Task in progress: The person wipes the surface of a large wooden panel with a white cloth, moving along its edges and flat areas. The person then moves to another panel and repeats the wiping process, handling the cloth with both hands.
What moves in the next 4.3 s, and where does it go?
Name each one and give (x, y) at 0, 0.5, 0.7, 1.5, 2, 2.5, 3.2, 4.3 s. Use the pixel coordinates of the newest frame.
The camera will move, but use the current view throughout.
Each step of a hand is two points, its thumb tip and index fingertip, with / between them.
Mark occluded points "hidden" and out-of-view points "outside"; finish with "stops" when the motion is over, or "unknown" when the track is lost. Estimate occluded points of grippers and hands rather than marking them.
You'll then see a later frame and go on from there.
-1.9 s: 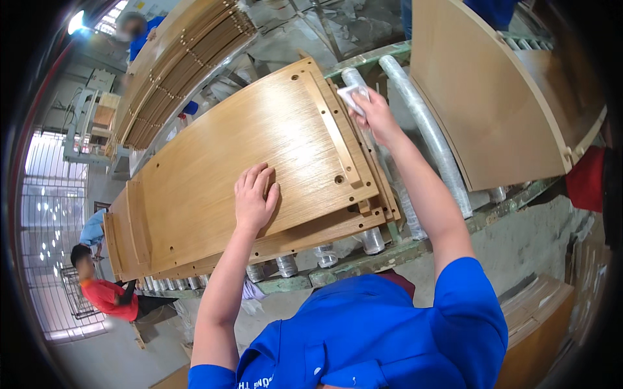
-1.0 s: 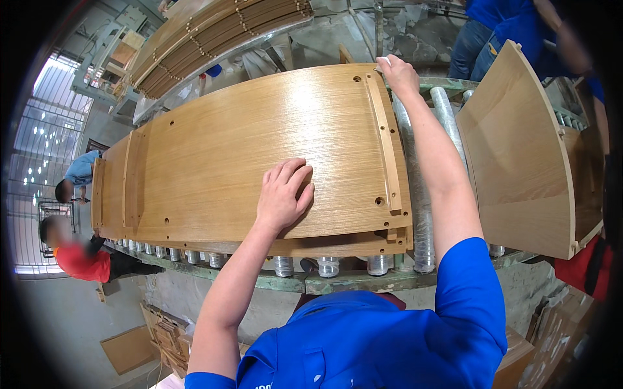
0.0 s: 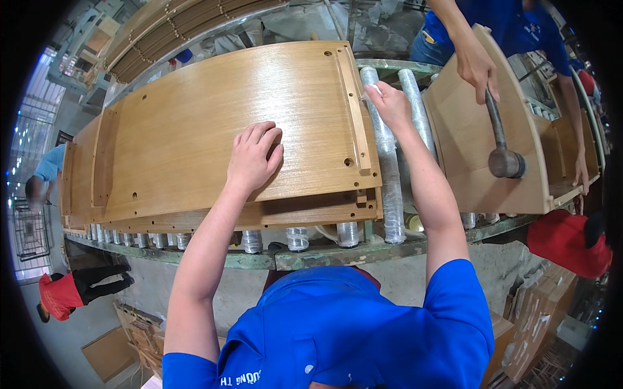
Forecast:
small white cloth-like pouch: (372, 91) (376, 123) (387, 150) (366, 166) (132, 119) (112, 111) (105, 196) (121, 99)
left hand: (279, 146)/(278, 132) (279, 146)/(276, 131) (279, 145)/(278, 130) (167, 184)/(168, 177) (102, 193)/(97, 186) stops
right hand: (366, 88)/(372, 92) (372, 121)/(378, 126) (380, 147)/(385, 150) (377, 149)/(355, 135) (125, 117)/(136, 116) (109, 114)/(118, 111) (104, 196)/(111, 196) (117, 99)/(127, 98)

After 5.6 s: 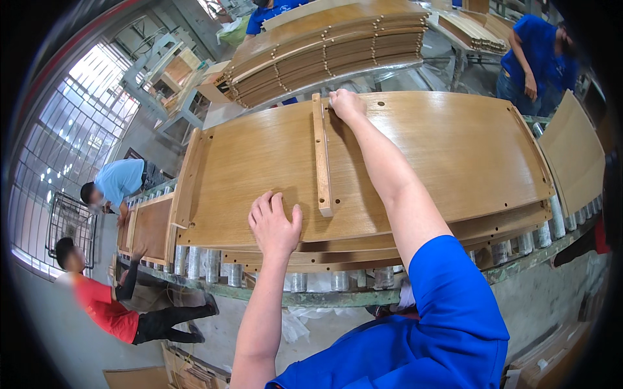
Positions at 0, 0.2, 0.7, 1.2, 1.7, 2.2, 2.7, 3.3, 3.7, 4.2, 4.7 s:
small white cloth-like pouch: (333, 95) (329, 99) (353, 122) (344, 201) (345, 208) (380, 191) (362, 125) (331, 97) (333, 101) (342, 145) (345, 187)
right hand: (329, 93)/(335, 98) (327, 95)/(333, 101) (354, 110)/(349, 123) (351, 179)/(347, 197) (351, 187)/(348, 206) (384, 170)/(378, 189) (361, 117)/(357, 124) (326, 95)/(335, 99) (329, 98)/(339, 103) (336, 140)/(345, 143) (340, 184)/(349, 185)

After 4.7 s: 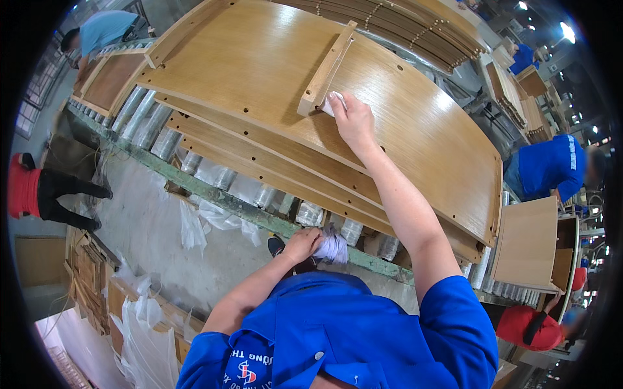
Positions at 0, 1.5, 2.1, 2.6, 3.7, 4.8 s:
small white cloth-like pouch: (332, 103) (175, 37) (216, 5) outside (222, 1) (166, 43)
left hand: (322, 240)/(321, 233) (234, 109)/(235, 91) (230, 115)/(236, 99) (231, 116)/(236, 100) (229, 114)/(234, 98) (230, 111)/(235, 97)
right hand: (331, 96)/(336, 105) (165, 32)/(180, 33) (206, 2)/(221, 1) outside outside (162, 41)/(172, 36)

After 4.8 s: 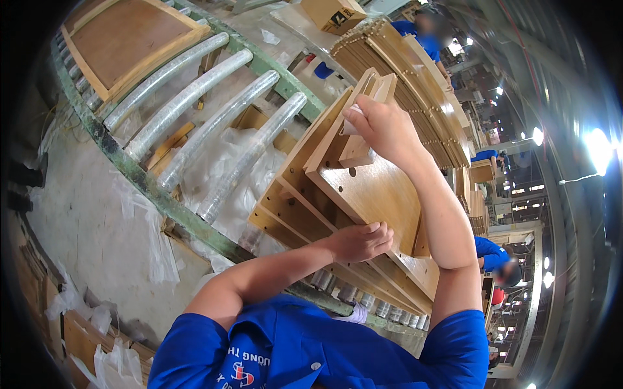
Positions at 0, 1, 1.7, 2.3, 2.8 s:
small white cloth-like pouch: (351, 122) (338, 149) (351, 178) (367, 193) (396, 234)
left hand: (378, 244)/(388, 235) (377, 246)/(386, 238) (341, 239)/(350, 229) (337, 238)/(348, 226) (334, 237)/(344, 225)
right hand: (350, 114)/(364, 118) (333, 145)/(354, 148) (350, 172)/(365, 178) (365, 187)/(378, 194) (397, 228)/(402, 235)

